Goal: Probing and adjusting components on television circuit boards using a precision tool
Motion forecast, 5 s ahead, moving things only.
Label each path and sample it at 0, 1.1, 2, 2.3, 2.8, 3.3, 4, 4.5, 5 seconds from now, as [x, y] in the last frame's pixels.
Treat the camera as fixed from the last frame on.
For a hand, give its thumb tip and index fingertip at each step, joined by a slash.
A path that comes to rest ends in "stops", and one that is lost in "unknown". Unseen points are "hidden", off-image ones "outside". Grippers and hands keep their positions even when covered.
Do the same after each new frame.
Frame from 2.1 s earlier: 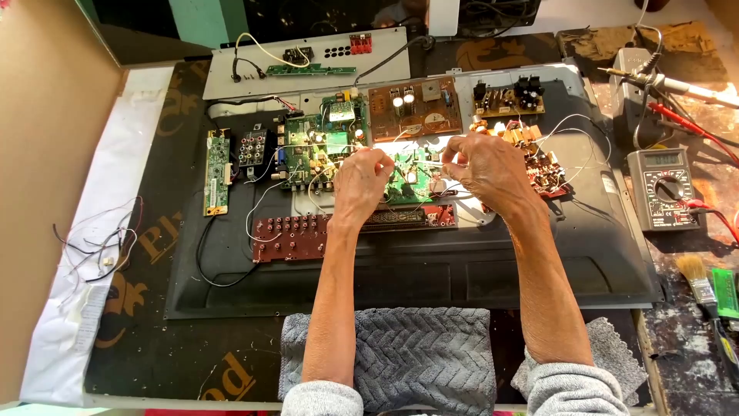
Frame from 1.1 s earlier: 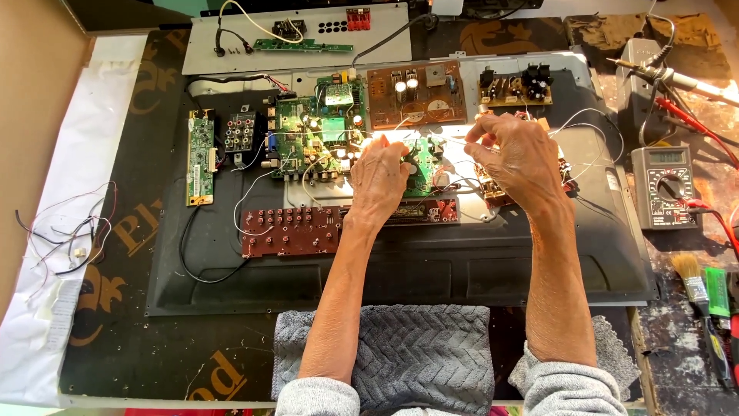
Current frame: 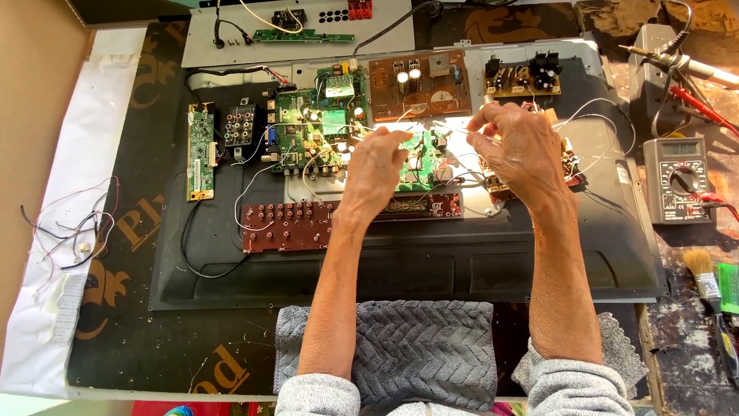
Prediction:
clear-handled tester screwdriver: [470, 132] [436, 154] [440, 151] [442, 147] [450, 140] [445, 149] [449, 148] [450, 157] [448, 170]
left hand: [401, 153]/[411, 140] [379, 164]/[374, 159] [376, 166]/[377, 155] [378, 163]/[378, 165] [379, 156]/[379, 165] [388, 161]/[385, 162] [389, 167]/[382, 170] [377, 170]/[383, 171] [375, 170]/[382, 168]
right hand: [470, 135]/[469, 132] [443, 155]/[439, 153] [443, 161]/[440, 148] [449, 153]/[443, 144] [453, 145]/[452, 138] [446, 154]/[444, 146] [454, 156]/[453, 146] [451, 156]/[449, 153] [450, 169]/[450, 166]

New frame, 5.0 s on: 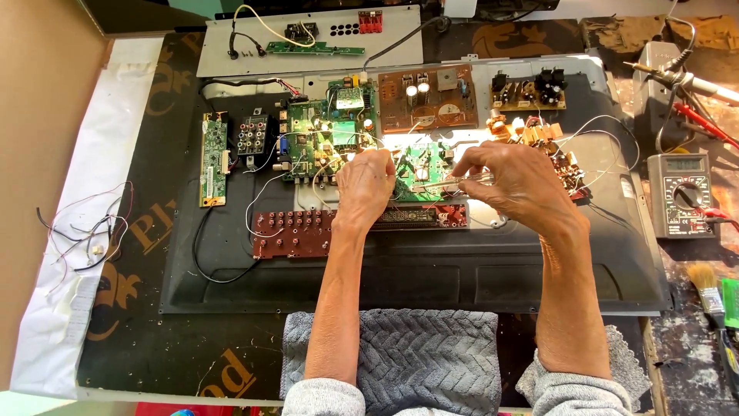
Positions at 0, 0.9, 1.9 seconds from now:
left hand: [383, 180]/[390, 178] [404, 191]/[409, 189] [405, 191]/[414, 191]

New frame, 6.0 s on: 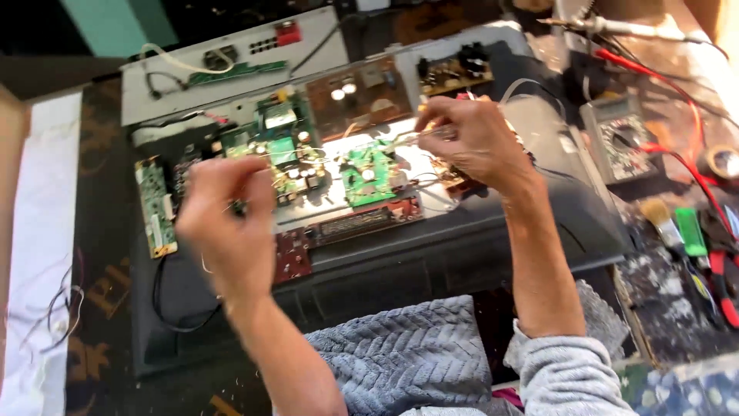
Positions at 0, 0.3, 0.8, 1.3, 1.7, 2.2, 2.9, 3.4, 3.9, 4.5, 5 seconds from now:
clear-handled tester screwdriver: [418, 136] [448, 112] [449, 125] [448, 118] [444, 118] [487, 102] [506, 91] [507, 94] [503, 101] [517, 84] [415, 122]
left hand: [261, 171]/[263, 169] [314, 174]/[318, 170] [401, 200]/[396, 180] [407, 182]/[400, 183] [396, 194]/[395, 204] [401, 188]/[399, 194] [449, 203]/[454, 184] [458, 205]/[473, 184] [466, 214]/[461, 184] [453, 201]/[452, 167] [265, 196]/[262, 199]
right hand: [417, 142]/[420, 133] [441, 110]/[451, 100] [439, 93]/[454, 105] [442, 86]/[453, 103] [431, 97]/[446, 110] [477, 69]/[491, 90] [488, 74]/[503, 85] [492, 79]/[506, 89] [488, 82]/[502, 92] [491, 56]/[501, 67] [413, 116]/[420, 110]

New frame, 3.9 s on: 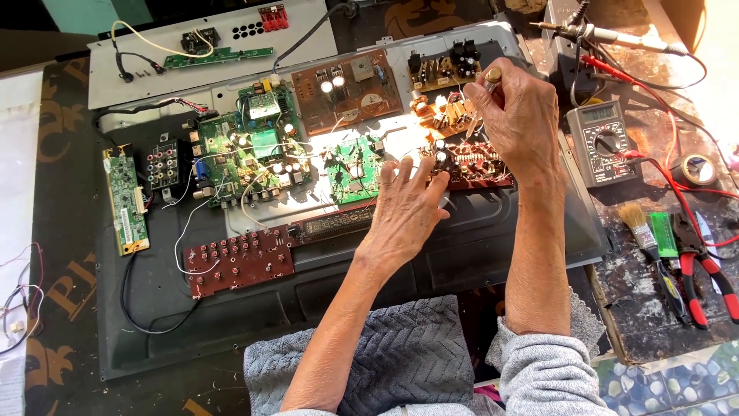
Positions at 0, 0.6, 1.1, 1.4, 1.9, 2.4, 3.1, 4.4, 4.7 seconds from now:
clear-handled tester screwdriver: [482, 102] [496, 85] [396, 117] [385, 123] [371, 132] [365, 143] [292, 82] [187, 162] [185, 168]
left hand: [442, 212]/[439, 182] [431, 199]/[430, 165] [239, 187]/[235, 190] [244, 191]/[237, 194] [237, 193]/[242, 193] [230, 191]/[237, 194] [232, 186]/[240, 191] [30, 256]/outside [11, 274]/outside
right hand: [468, 82]/[481, 93] [472, 57]/[481, 68] [394, 111]/[401, 106] [384, 119]/[390, 111] [373, 130]/[378, 124] [369, 140]/[374, 132] [291, 68]/[299, 66] [204, 166]/[198, 151] [201, 171]/[192, 160]

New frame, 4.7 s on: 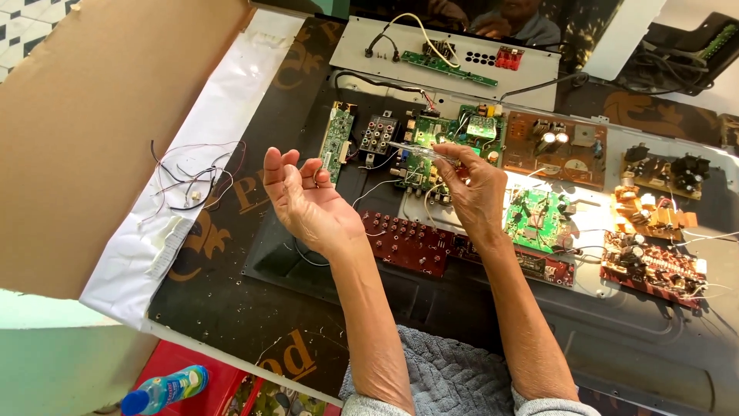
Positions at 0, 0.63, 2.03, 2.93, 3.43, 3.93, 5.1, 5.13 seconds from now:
clear-handled tester screwdriver: [426, 151] [421, 152] [445, 157] [455, 160] [456, 162] [456, 160] [441, 170] [441, 170]
left hand: [287, 168]/[269, 154] [272, 176]/[253, 164] [277, 165]/[292, 150] [731, 382]/outside unknown
right hand: [437, 160]/[435, 148] [436, 160]/[435, 150] [460, 156]/[465, 153] [472, 163]/[476, 150] [469, 166]/[471, 154] [473, 160]/[476, 150] [450, 170]/[456, 162] [450, 170]/[456, 162]

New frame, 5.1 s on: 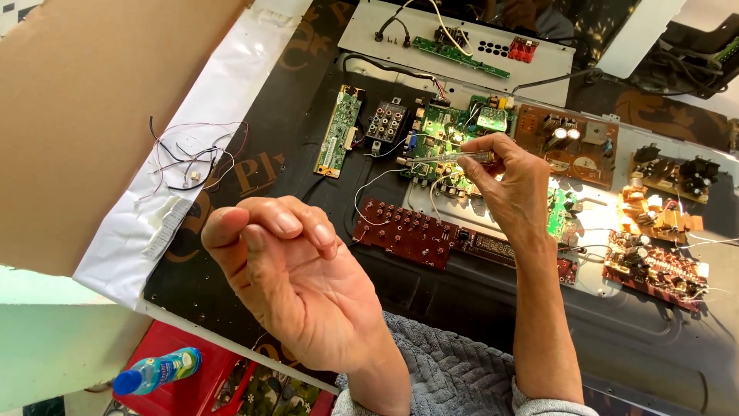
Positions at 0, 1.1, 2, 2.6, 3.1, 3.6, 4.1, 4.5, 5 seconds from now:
clear-handled tester screwdriver: [450, 157] [453, 161] [453, 161] [453, 164] [455, 163] [453, 161] [458, 155] [462, 148] [466, 139]
left hand: [252, 235]/[249, 222] [257, 218]/[262, 207] [262, 218]/[259, 205] [265, 220]/[260, 206] [270, 221]/[267, 207] [270, 219]/[265, 205] [271, 216]/[267, 202] [278, 205]/[278, 194] [286, 199]/[290, 190]
right hand: [460, 158]/[466, 150] [464, 152]/[465, 155] [469, 155]/[470, 160] [470, 154]/[470, 165] [470, 156]/[471, 165] [466, 155]/[469, 159] [471, 150]/[473, 153] [474, 147]/[474, 146] [481, 142]/[479, 134]

